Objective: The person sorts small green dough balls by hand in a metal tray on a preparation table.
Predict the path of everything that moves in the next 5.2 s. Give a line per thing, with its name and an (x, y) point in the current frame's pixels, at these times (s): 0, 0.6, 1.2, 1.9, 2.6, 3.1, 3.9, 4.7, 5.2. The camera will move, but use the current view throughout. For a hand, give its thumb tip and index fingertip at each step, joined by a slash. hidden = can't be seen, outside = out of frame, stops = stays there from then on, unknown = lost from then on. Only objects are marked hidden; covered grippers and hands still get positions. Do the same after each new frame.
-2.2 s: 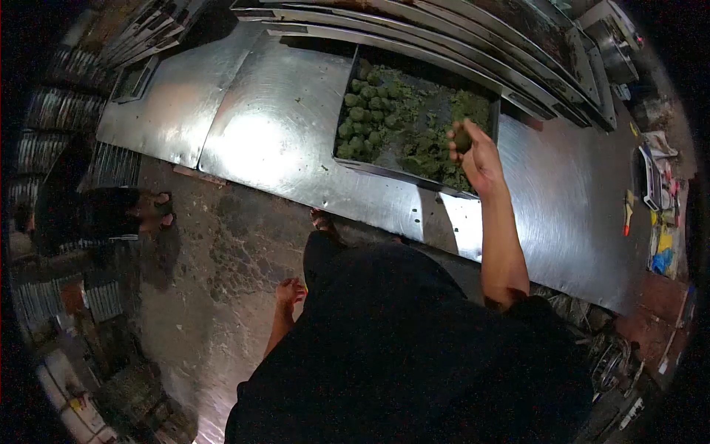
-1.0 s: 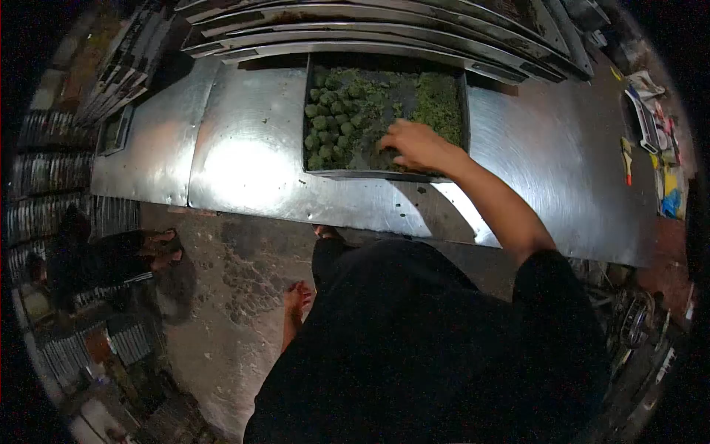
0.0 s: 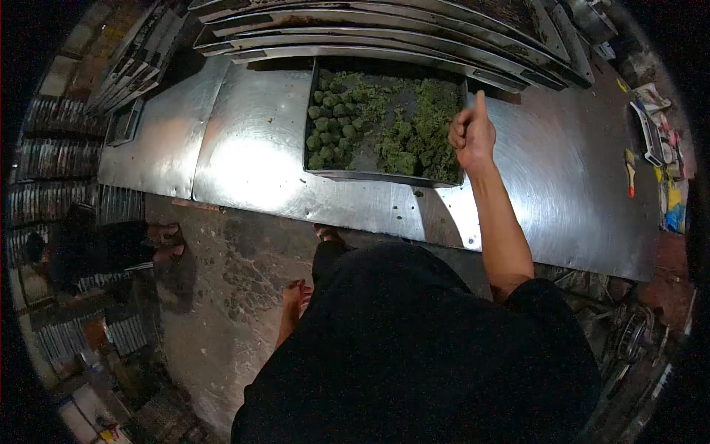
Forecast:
green dough ball: (466, 130) (447, 136) hidden hidden hidden hidden hidden hidden hidden
green dough ball: hidden hidden hidden hidden hidden hidden hidden (442, 130) (464, 148)
right hand: (475, 96)/(461, 119) (438, 133)/(435, 124) (466, 103)/(457, 134) (375, 112)/(371, 106) (423, 90)/(419, 94) (411, 92)/(408, 92) (366, 112)/(365, 108) (435, 104)/(427, 112) (472, 119)/(458, 140)

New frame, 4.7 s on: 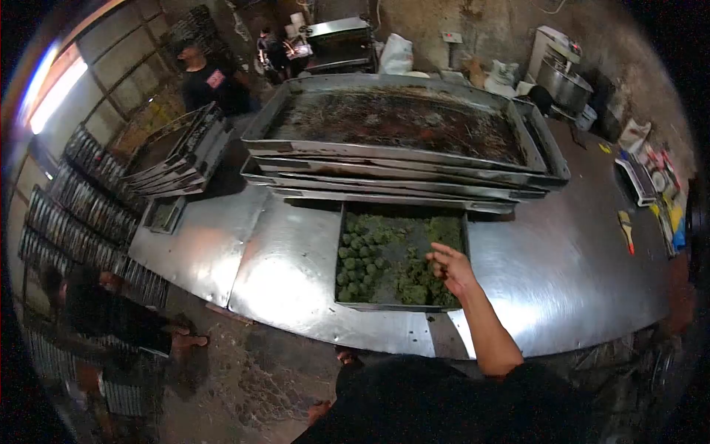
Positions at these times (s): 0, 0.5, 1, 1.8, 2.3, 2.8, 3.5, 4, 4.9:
green dough ball: (446, 264) (461, 278) (456, 275) (449, 271) (423, 269) (368, 261) hidden hidden hidden
right hand: (439, 244)/(434, 251) (466, 255)/(457, 273) (459, 245)/(460, 271) (451, 255)/(444, 265) (425, 252)/(420, 264) (365, 263)/(370, 253) (402, 284)/(403, 282) (451, 242)/(445, 250) (447, 279)/(447, 265)

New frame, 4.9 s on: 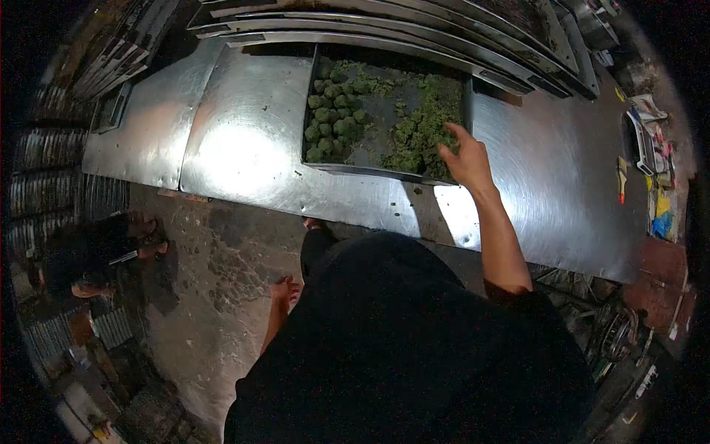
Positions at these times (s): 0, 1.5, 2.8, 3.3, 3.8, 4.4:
green dough ball: hidden hidden (408, 162) (457, 137) (452, 136) (447, 135)
left hand: (291, 276)/(292, 277) (288, 278)/(291, 279) (289, 273)/(292, 272) (293, 275)/(296, 274) (295, 256)/(300, 261) (293, 262)/(294, 264)
right hand: (447, 147)/(448, 132) (438, 108)/(432, 126) (420, 172)/(405, 161) (467, 123)/(451, 118) (435, 105)/(428, 116) (442, 134)/(447, 110)

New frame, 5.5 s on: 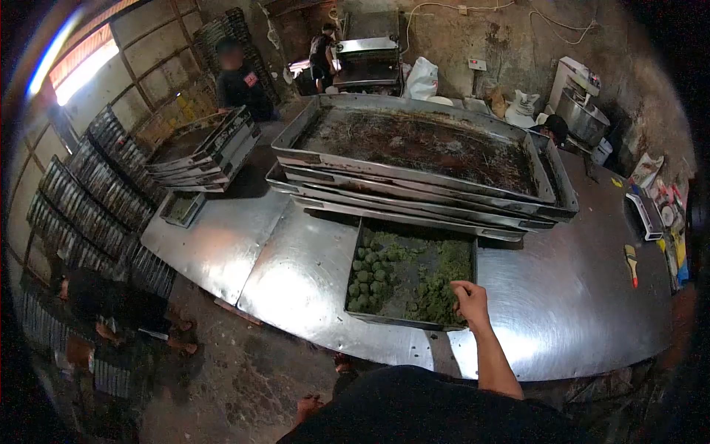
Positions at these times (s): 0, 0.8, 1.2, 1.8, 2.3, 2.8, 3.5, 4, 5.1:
green dough ball: (461, 295) (461, 293) (460, 291) (460, 296) (458, 291) (440, 291) hidden hidden hidden
left hand: (323, 400)/(321, 396) (321, 402)/(326, 404) (322, 400)/(324, 401) (322, 403)/(323, 404) (323, 408)/(321, 408) (317, 411)/(320, 412) (308, 423)/(311, 426) (314, 406)/(316, 407) (317, 401)/(320, 403)
right hand: (457, 288)/(454, 283) (478, 264)/(475, 290) (471, 271)/(459, 277) (465, 275)/(455, 286) (464, 274)/(456, 286) (445, 272)/(437, 286) (401, 281)/(403, 267) (432, 301)/(418, 294) (447, 270)/(449, 269)

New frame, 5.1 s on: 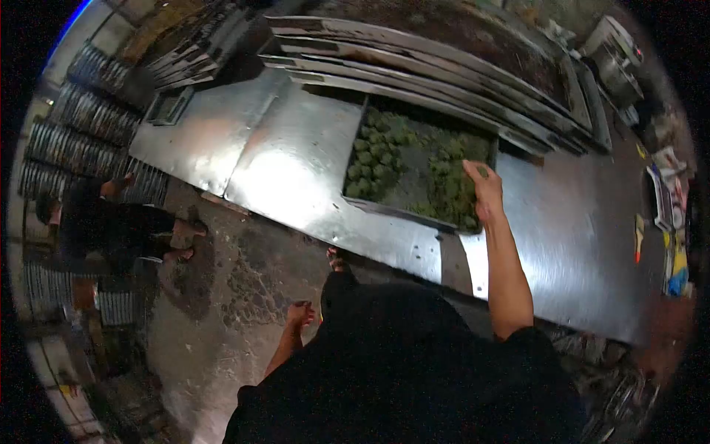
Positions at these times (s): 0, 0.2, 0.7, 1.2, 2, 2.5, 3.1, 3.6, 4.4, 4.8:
green dough ball: (480, 173) (480, 178) (479, 191) (476, 190) (472, 189) hidden hidden hidden hidden hidden
left hand: (308, 301)/(311, 303) (311, 298)/(317, 301) (315, 302)/(317, 306) (319, 286)/(327, 292) (310, 298)/(314, 300) (316, 296)/(314, 298) (315, 299)/(317, 301) (316, 308)/(318, 309) (313, 308)/(313, 308) (321, 294)/(319, 294)
right hand: (466, 163)/(467, 164) (469, 158)/(474, 165) (469, 185)/(470, 171) (470, 169)/(471, 195) (463, 186)/(470, 172) (484, 166)/(477, 197) (457, 191)/(459, 179) (472, 166)/(470, 196) (472, 173)/(464, 168) (492, 163)/(485, 187)

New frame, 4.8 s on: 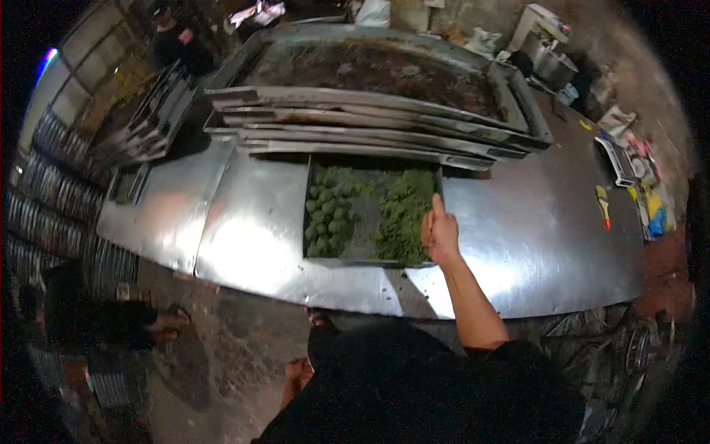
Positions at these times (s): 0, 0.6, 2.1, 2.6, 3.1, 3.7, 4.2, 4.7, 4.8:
green dough ball: hidden hidden (389, 237) (412, 220) (416, 225) (421, 231) (424, 230) (427, 229) hidden
left hand: (307, 351)/(306, 351) (297, 358)/(300, 358) (298, 367)/(302, 369) (299, 368)/(303, 366) (300, 348)/(303, 349) (283, 361)/(294, 358) (306, 358)/(308, 362) (307, 364)/(307, 358) (312, 361)/(312, 355)
right hand: (435, 197)/(433, 221) (423, 199)/(422, 223) (395, 244)/(382, 240) (414, 206)/(411, 202) (415, 199)/(425, 213) (414, 227)/(412, 214) (432, 195)/(431, 223) (413, 230)/(408, 222) (413, 232)/(408, 219)

